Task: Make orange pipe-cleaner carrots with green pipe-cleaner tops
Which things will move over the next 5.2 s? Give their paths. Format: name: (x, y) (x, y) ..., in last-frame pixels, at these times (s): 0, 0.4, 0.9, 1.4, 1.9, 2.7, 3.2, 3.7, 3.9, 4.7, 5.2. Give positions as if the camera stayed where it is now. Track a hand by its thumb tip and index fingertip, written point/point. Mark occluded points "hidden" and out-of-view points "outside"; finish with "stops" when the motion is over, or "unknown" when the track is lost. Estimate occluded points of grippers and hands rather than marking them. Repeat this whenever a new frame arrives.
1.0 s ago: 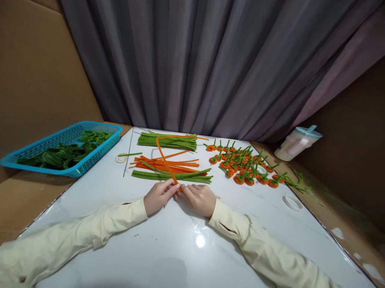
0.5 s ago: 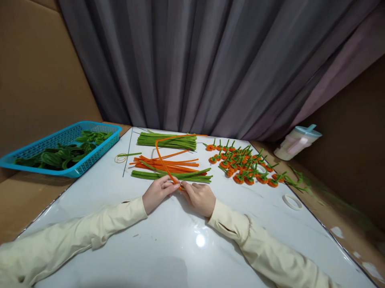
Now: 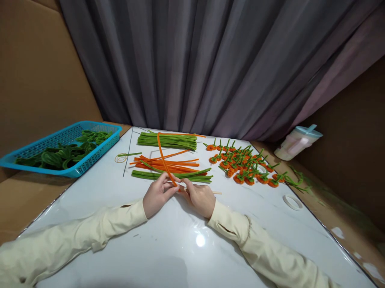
orange pipe cleaner: (162, 158) (160, 154) (153, 158) (153, 158) (153, 152) (170, 171) (171, 166) (172, 160) (172, 159) (176, 157) (190, 153)
thin wooden stick: (197, 190) (198, 190) (198, 189) (199, 190) (197, 184) (220, 221) (206, 193) (194, 178) (187, 167) (187, 158) (177, 164)
left hand: (180, 187)/(175, 181) (179, 185)/(177, 181) (180, 188)/(182, 186) (181, 190)/(183, 189) (176, 180)/(177, 182) (189, 195)/(179, 205) (176, 177)/(172, 186) (163, 175)/(170, 176) (160, 172)/(169, 170) (162, 168)/(170, 163) (153, 169)/(174, 171)
right hand: (180, 190)/(182, 180) (182, 189)/(184, 181) (183, 188)/(184, 183) (183, 190)/(183, 188) (183, 203)/(177, 201) (172, 183)/(165, 178) (169, 174)/(165, 158) (166, 178)/(176, 191) (166, 175)/(176, 189) (169, 176)/(180, 187) (185, 167)/(184, 175)

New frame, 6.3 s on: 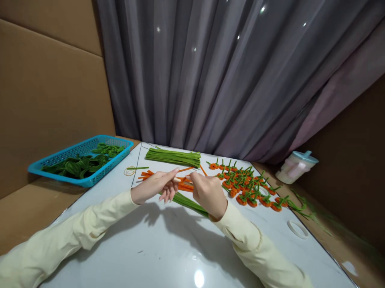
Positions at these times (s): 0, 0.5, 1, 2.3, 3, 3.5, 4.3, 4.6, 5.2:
orange pipe cleaner: (203, 170) (221, 194) (211, 176) (178, 193) (217, 216) (212, 209) (198, 207) (195, 209) (225, 197)
thin wooden stick: (179, 180) (183, 179) (186, 187) (196, 203) (184, 188) (201, 200) (197, 189) (191, 181) (186, 180)
left hand: (180, 169)/(176, 191) (184, 176)/(173, 192) (179, 181)/(173, 193) (173, 193)/(178, 196) (182, 179)/(181, 189) (183, 183)/(179, 191) (178, 177)/(176, 179) (172, 178)/(178, 178) (166, 187)/(177, 188)
right hand: (193, 178)/(190, 184) (186, 184)/(186, 188) (182, 179)/(190, 192) (178, 188)/(183, 202) (180, 180)/(185, 193) (181, 184)/(187, 196) (180, 182)/(180, 190) (175, 182)/(175, 191) (189, 192)/(184, 196)

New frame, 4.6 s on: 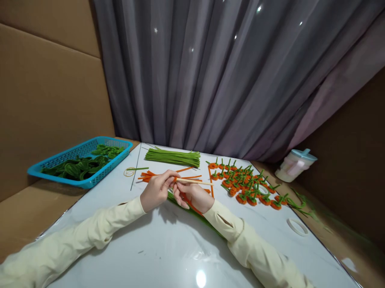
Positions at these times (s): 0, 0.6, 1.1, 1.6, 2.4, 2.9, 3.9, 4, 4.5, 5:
orange pipe cleaner: (196, 209) (225, 197) (221, 194) (180, 185) (184, 200) (213, 190) (179, 184) (201, 214) (179, 181) (177, 175)
thin wooden stick: (191, 182) (187, 181) (181, 179) (189, 191) (193, 188) (186, 180) (197, 186) (196, 186) (186, 181) (198, 178)
left hand: (173, 178)/(179, 179) (167, 188)/(178, 189) (176, 178)/(174, 188) (177, 181)/(182, 178) (165, 184)/(181, 183) (162, 182)/(175, 180) (171, 182)/(183, 181) (165, 186)/(183, 184) (162, 184)/(174, 185) (177, 170)/(181, 171)
right hand: (176, 183)/(176, 192) (190, 193)/(185, 197) (185, 183)/(186, 190) (181, 183)/(183, 194) (176, 184)/(171, 198) (174, 190)/(180, 204) (175, 192)/(180, 203) (174, 193)/(180, 207) (196, 188)/(190, 189) (186, 177)/(189, 186)

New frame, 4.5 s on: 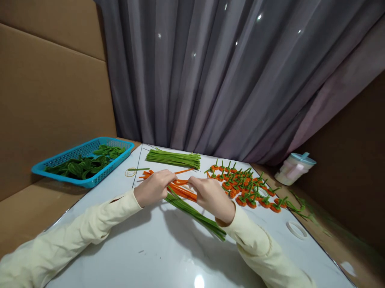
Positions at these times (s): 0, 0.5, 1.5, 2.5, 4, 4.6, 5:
thin wooden stick: (186, 182) (198, 179) (200, 201) (189, 179) (194, 199) (195, 185) (196, 181)
left hand: (163, 184)/(175, 186) (178, 170)/(181, 172) (179, 180)/(184, 187) (162, 183)/(178, 180) (172, 180)/(181, 185) (178, 174)/(176, 181) (179, 179)/(183, 178)
right hand: (196, 189)/(190, 190) (187, 177)/(189, 187) (193, 183)/(197, 192) (192, 191)/(191, 199) (202, 189)/(196, 189) (181, 184)/(188, 193) (181, 186)/(187, 194)

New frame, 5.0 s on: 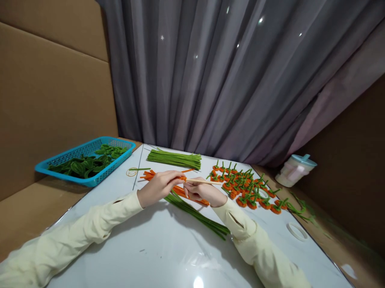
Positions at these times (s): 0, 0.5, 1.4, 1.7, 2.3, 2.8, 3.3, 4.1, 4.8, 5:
orange pipe cleaner: (182, 178) (182, 177) (184, 181) (182, 180) (189, 192) (186, 181) (237, 189) (184, 186) (233, 208) (256, 222)
thin wooden stick: (198, 181) (195, 173) (193, 182) (197, 178) (208, 201) (199, 172) (185, 194) (197, 175) (196, 177) (193, 184)
left hand: (181, 179)/(185, 178) (169, 175)/(179, 173) (183, 176)/(180, 189) (174, 178)/(180, 180) (176, 192)/(177, 201) (182, 181)/(181, 189) (169, 206)/(175, 209) (187, 184)/(176, 195) (168, 195)/(177, 193) (167, 197)/(175, 195)
right hand: (183, 186)/(188, 194) (186, 183)/(186, 191) (197, 180)/(192, 188) (196, 196)/(189, 197) (196, 186)/(192, 191) (199, 191)/(191, 190) (190, 201)/(189, 204) (195, 189)/(186, 189) (195, 194)/(189, 195) (193, 196)/(189, 198)

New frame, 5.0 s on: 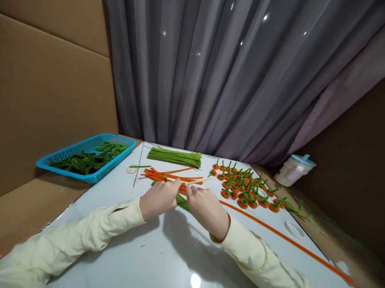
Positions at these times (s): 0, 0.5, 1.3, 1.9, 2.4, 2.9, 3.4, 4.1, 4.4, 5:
orange pipe cleaner: (256, 219) (220, 206) (194, 211) (190, 199) (187, 212) (194, 201) (187, 209) (199, 214) (190, 217) (193, 222)
thin wooden stick: (194, 182) (198, 227) (212, 214) (204, 196) (198, 220) (206, 195) (190, 207) (196, 196) (197, 214) (199, 220)
left hand: (168, 194)/(176, 192) (174, 222)/(174, 224) (184, 212)/(182, 217) (175, 204)/(181, 205) (168, 209)/(172, 210) (192, 199)/(181, 207) (171, 206)/(174, 206) (180, 194)/(174, 196) (165, 223)/(170, 223) (178, 221)/(177, 223)
right hand: (193, 194)/(190, 195) (191, 223)/(190, 228) (199, 207)/(202, 221) (193, 203)/(192, 212) (192, 213)/(193, 224) (193, 206)/(194, 215) (188, 212)/(185, 222) (193, 205)/(193, 213) (197, 223)/(199, 241) (200, 225)/(201, 244)

